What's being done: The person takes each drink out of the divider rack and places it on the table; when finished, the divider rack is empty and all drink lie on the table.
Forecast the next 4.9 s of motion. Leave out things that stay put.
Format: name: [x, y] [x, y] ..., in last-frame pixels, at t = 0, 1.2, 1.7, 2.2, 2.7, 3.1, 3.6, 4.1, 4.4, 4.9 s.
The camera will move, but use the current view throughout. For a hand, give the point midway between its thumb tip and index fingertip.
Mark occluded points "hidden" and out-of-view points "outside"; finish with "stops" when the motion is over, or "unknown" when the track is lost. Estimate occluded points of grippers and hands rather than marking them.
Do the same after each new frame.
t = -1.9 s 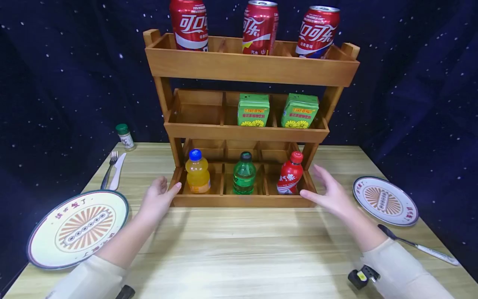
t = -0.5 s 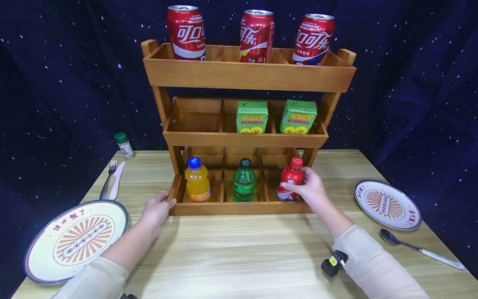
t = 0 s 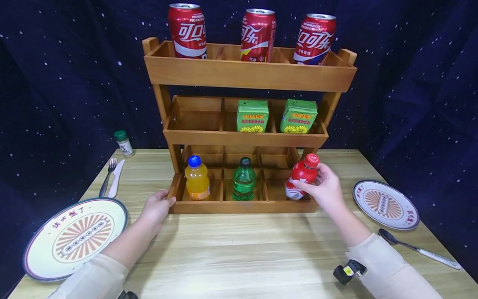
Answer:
small red bottle: [302, 176] [333, 183] stops
green soda bottle: [243, 180] [243, 180] [243, 180] [244, 180] [244, 180] [252, 178] [289, 175] [342, 194] [341, 207] [338, 206]
right hand: [296, 172] [324, 176] [317, 158] [244, 177] [238, 180] [245, 175] [283, 171] [334, 189] [334, 199] [332, 198]

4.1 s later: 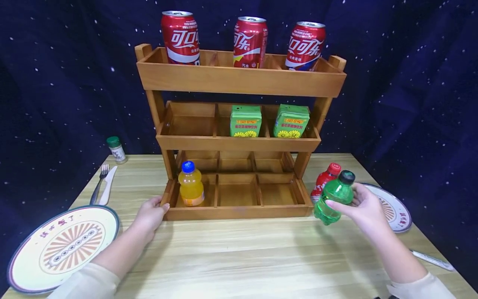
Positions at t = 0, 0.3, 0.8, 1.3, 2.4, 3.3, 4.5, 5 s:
green soda bottle: [335, 198] [334, 210] [331, 209] stops
orange drink bottle with blue cap: [190, 184] [190, 184] [190, 184] [190, 184] [191, 184] [204, 179] [300, 210] [304, 204]
right hand: [327, 192] [327, 202] [326, 201] [309, 178] [185, 180] [197, 174] [291, 201] [301, 178]

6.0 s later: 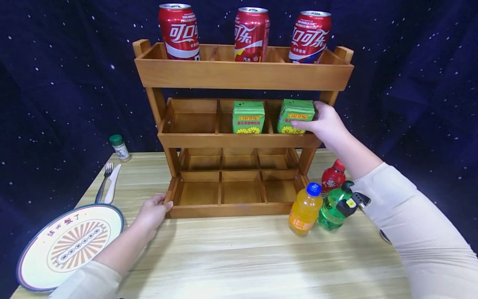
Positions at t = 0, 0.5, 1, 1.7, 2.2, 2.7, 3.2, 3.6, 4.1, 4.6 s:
green tea carton: [296, 116] [301, 114] [296, 142] [267, 212] [267, 215] [271, 214] stops
right hand: [291, 113] [298, 111] [295, 137] [263, 206] [263, 209] [267, 197] [264, 124] [249, 113] [246, 114] [251, 111]

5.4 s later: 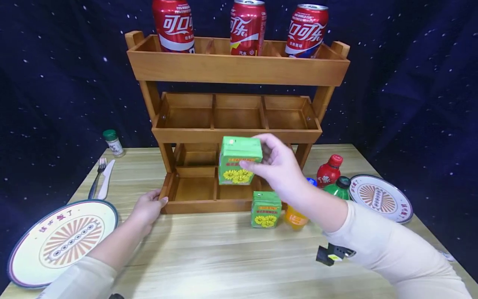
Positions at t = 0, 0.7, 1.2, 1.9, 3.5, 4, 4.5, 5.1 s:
green tea carton: [240, 160] [219, 216] [224, 213] stops
red cola can with blue band: [306, 32] [306, 32] [306, 32] [306, 32] hidden [243, 142] [189, 240] [184, 231]
right hand: [240, 152] [217, 208] [222, 197] [320, 12] unknown

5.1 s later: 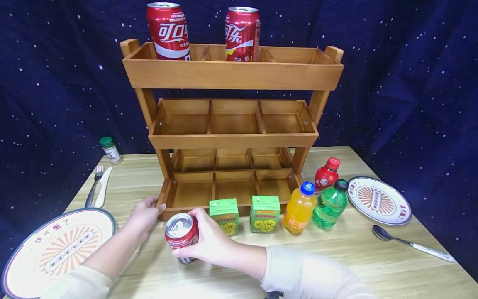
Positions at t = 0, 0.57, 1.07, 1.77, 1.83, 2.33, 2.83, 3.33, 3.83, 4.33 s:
red cola can with yellow stripe: [242, 35] [242, 35] [242, 35] [242, 36] [242, 36] [245, 29] [245, 18] [207, 160] [208, 247] [210, 255]
right hand: [177, 232] [176, 222] [200, 108] [238, 30] [238, 31] [244, 20] outside [204, 153] [203, 240] [204, 249]

